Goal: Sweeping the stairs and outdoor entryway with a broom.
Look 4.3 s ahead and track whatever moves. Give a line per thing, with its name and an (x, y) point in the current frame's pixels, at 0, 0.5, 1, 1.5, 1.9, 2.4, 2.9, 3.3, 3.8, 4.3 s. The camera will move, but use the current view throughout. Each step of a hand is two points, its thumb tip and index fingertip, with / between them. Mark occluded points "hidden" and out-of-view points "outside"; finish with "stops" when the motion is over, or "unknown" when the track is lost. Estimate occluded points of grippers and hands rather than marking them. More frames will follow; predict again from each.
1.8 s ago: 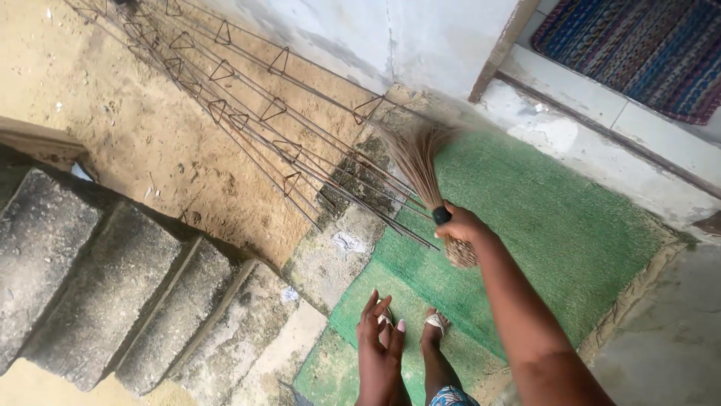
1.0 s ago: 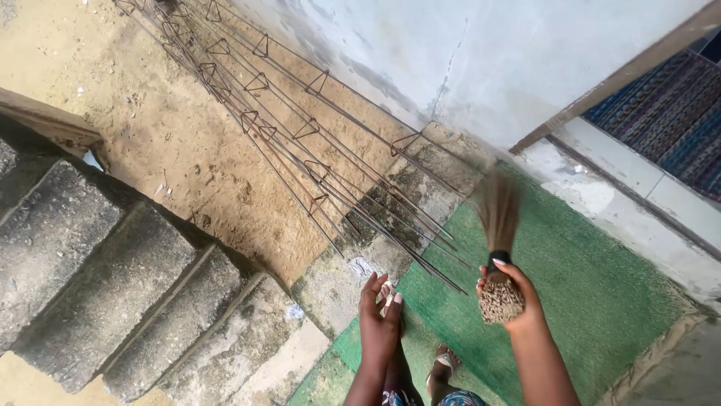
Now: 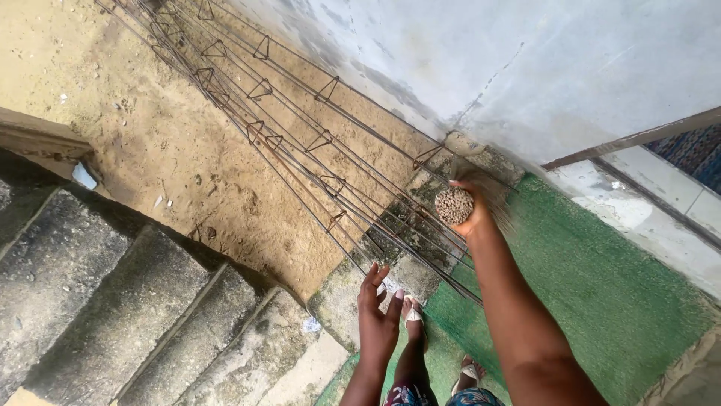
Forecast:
straw hand broom with black band: (471, 201) (512, 218) (495, 231) (509, 272) (464, 315) (563, 358) (549, 357) (443, 378) (706, 389) outside
left hand: (400, 291)/(386, 269) (402, 298)/(389, 273) (404, 307)/(390, 283) (439, 333)/(426, 305) (458, 363)/(440, 334) (451, 376)/(435, 349) (442, 376)/(426, 351) (443, 402)/(426, 375) outside/(450, 382) outside
right hand: (462, 186)/(457, 188) (504, 202)/(491, 196) (489, 282)/(490, 265) (527, 343)/(540, 295) (474, 382)/(479, 338) outside/(563, 385) outside outside/(468, 396) outside outside

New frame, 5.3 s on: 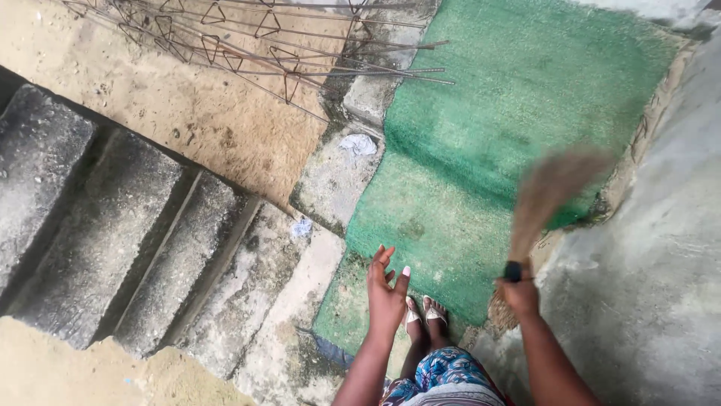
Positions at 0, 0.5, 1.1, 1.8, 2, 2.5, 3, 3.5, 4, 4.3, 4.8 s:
straw hand broom with black band: (527, 231) (574, 207) (434, 194) (409, 248) (352, 222) (413, 258) (436, 265) (413, 273) (429, 267) (441, 224) (454, 230)
left hand: (407, 271)/(391, 249) (415, 280)/(398, 258) (384, 279)/(373, 252) (356, 255)/(354, 229) (360, 253)/(356, 231) (372, 259)/(368, 236) (371, 241)/(373, 217) (338, 206)/(346, 187) (336, 213)/(349, 202) (350, 220)/(360, 209) (356, 230)/(368, 219)
right hand: (496, 280)/(514, 269) (528, 282)/(573, 255) (422, 258)/(453, 229) (378, 270)/(374, 273) (343, 263)/(340, 263) (379, 277)/(383, 274) (416, 271)/(413, 269) (391, 261)/(397, 268) (417, 255)/(416, 258) (414, 236)/(421, 243) (430, 236)/(437, 242)

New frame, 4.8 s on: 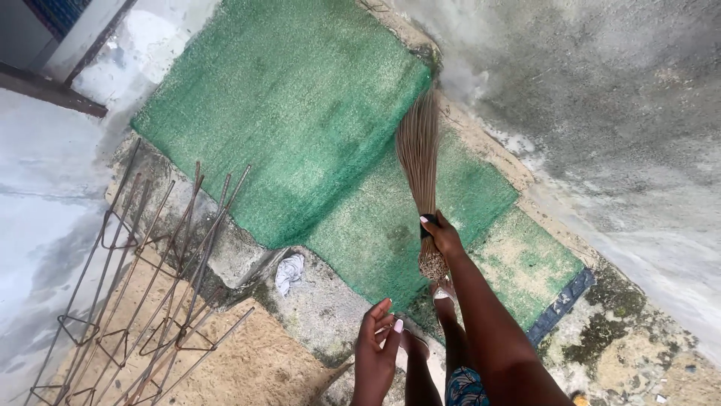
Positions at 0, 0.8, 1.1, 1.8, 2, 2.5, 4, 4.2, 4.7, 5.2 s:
straw hand broom with black band: (424, 186) (451, 195) (471, 213) (490, 230) (458, 206) (425, 226) (560, 301) (457, 276) (470, 235) (425, 293)
left hand: (398, 325)/(386, 302) (407, 320)/(395, 297) (404, 322)/(391, 301) (419, 326)/(409, 300) (428, 325)/(416, 300) (419, 322)/(407, 297) (385, 333)/(372, 311) (386, 334)/(372, 310) (382, 324)/(367, 305) (421, 310)/(397, 296)
right hand: (423, 216)/(432, 208) (446, 220)/(441, 214) (460, 231)/(455, 229) (475, 251)/(472, 248) (461, 238)/(469, 233) (429, 280)/(444, 258) (525, 317)/(548, 320) (442, 328)/(458, 305) (500, 305)/(506, 263) (494, 324)/(462, 286)

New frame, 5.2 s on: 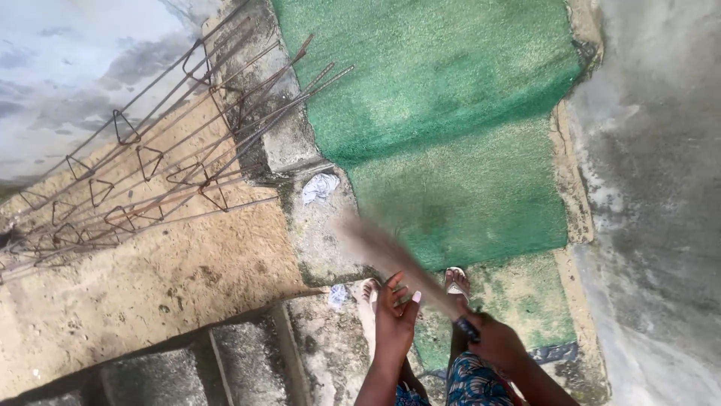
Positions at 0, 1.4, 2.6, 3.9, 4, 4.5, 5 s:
straw hand broom with black band: (422, 284) (394, 258) (358, 188) (351, 210) (347, 239) (385, 298) (369, 328)
crumpled light grey cloth: (320, 188) (320, 188) (298, 226) (278, 380) (280, 386) (270, 386) outside
left hand: (417, 300)/(401, 274) (360, 348)/(343, 334) (326, 215)/(321, 214) (333, 384)/(333, 387) (336, 384)/(336, 387) (323, 391)/(325, 394) (314, 405)/outside
right hand: (472, 347)/(461, 298) (434, 305)/(421, 263) (417, 197)/(391, 178) (392, 217)/(365, 196) (393, 221)/(358, 214) (435, 280)/(397, 270) (427, 310)/(390, 299)

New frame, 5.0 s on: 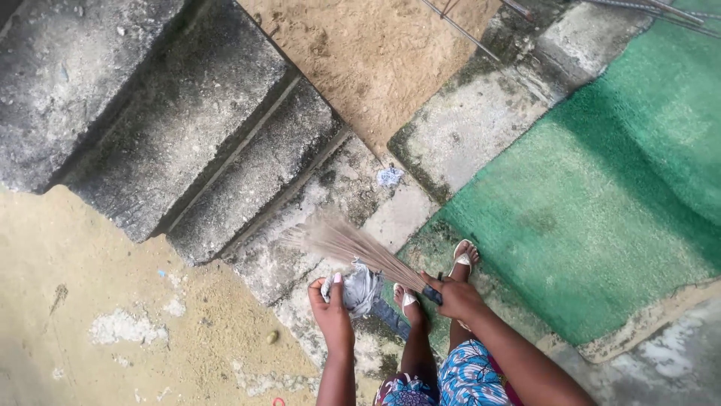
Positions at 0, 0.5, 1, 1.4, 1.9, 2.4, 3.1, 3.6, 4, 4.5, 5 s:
straw hand broom with black band: (383, 264) (515, 326) (492, 287) (484, 228) (549, 317) (551, 304) (598, 269) (598, 299) (583, 305) (572, 308) (514, 319)
crumpled light grey cloth: (358, 289) (338, 297) (418, 295) (508, 284) (552, 273) (558, 233) (533, 229) (568, 268) (563, 285) (543, 282) (516, 290)
left hand: (335, 280)/(329, 281) (332, 290)/(326, 286) (369, 269)/(358, 266) (436, 254)/(428, 251) (484, 245)/(476, 238) (503, 212)/(494, 205) (496, 203)/(488, 192) (529, 232)/(522, 222) (530, 251)/(523, 240) (529, 256)/(525, 243) (510, 266)/(508, 252)
right hand: (440, 308)/(424, 269) (487, 336)/(481, 339) (468, 307)/(463, 308) (461, 258)/(464, 249) (511, 299)/(505, 298) (531, 308)/(523, 304) (583, 281)/(577, 284) (570, 306)/(567, 304) (557, 317)/(551, 313) (540, 317)/(539, 315) (474, 310)/(479, 318)

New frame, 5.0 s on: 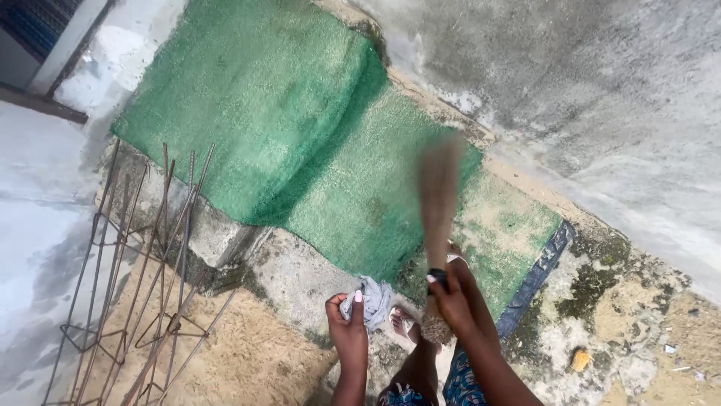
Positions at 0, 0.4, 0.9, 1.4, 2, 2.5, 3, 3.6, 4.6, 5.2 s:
straw hand broom with black band: (437, 237) (475, 268) (461, 285) (458, 292) (458, 304) (441, 287) (448, 272) (481, 255) (516, 271) (490, 255)
crumpled light grey cloth: (370, 302) (367, 315) (379, 322) (412, 370) (429, 354) (425, 318) (421, 317) (427, 310) (442, 305) (443, 306)
left hand: (357, 296)/(348, 295) (352, 320)/(341, 319) (364, 331)/(355, 331) (400, 392)/(394, 398) (415, 371)/(411, 375) (415, 324)/(411, 326) (414, 316)/(412, 320) (422, 313)/(418, 314) (435, 308)/(429, 309) (437, 311)/(431, 312)
right hand: (430, 280)/(444, 264) (457, 288)/(469, 285) (456, 316)/(466, 304) (471, 322)/(475, 311) (472, 334)/(471, 328) (453, 322)/(456, 306) (458, 306)/(466, 293) (480, 280)/(488, 277) (511, 282)/(508, 280) (491, 277)/(494, 272)

